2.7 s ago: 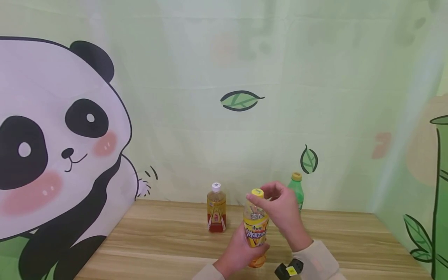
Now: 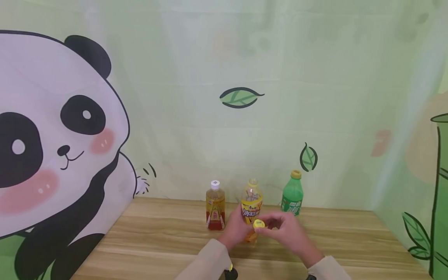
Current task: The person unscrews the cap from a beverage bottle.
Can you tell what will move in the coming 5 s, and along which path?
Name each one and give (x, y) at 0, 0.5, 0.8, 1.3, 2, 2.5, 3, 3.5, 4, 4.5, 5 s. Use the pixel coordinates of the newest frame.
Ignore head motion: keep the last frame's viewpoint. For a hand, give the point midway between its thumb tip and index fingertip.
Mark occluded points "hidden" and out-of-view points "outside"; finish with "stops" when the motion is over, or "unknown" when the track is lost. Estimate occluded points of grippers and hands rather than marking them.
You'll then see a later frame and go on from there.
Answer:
bright yellow iced tea cap: (259, 225) (256, 243) (254, 247) (252, 250) (252, 252) (251, 252) (252, 253) (252, 253) (252, 253) (252, 253) hidden
left hand: (252, 207) (254, 206) (253, 204) (253, 202) (253, 202) (252, 205) (248, 204) (244, 205) (244, 210) (247, 210) (265, 215)
right hand: (250, 218) (249, 235) (247, 238) (245, 241) (246, 245) (246, 246) (247, 233) (250, 227) (252, 227) (259, 219) (275, 199)

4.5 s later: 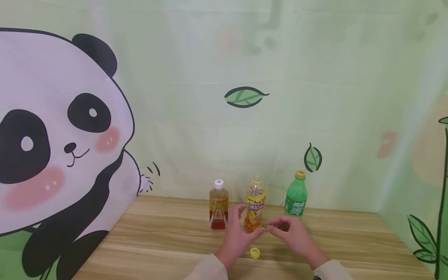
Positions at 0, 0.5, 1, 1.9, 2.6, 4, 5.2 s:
green Sprite bottle: (295, 203) (295, 203) (295, 203) (295, 203) (294, 203) (295, 208) (272, 220)
golden yellow Sprite cap: (300, 175) (300, 175) (300, 175) (300, 174) (300, 173) (301, 177) (278, 184)
left hand: (250, 210) (269, 214) (281, 216) (283, 206) (284, 197) (291, 205) (273, 214)
right hand: (262, 219) (279, 199) (290, 185) (295, 171) (292, 170) (289, 173) (267, 182)

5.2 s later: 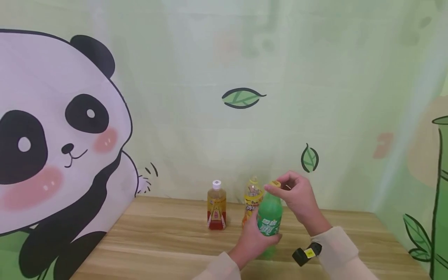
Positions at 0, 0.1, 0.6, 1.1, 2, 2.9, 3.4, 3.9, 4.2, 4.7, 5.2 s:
green Sprite bottle: (270, 220) (267, 222) (260, 227) (257, 228) stops
golden yellow Sprite cap: (276, 184) (273, 186) (265, 191) (262, 191) (259, 193) stops
left hand: (270, 214) (269, 215) (263, 218) (261, 220) (258, 221) stops
right hand: (264, 182) (262, 184) (255, 188) (252, 189) (249, 189) stops

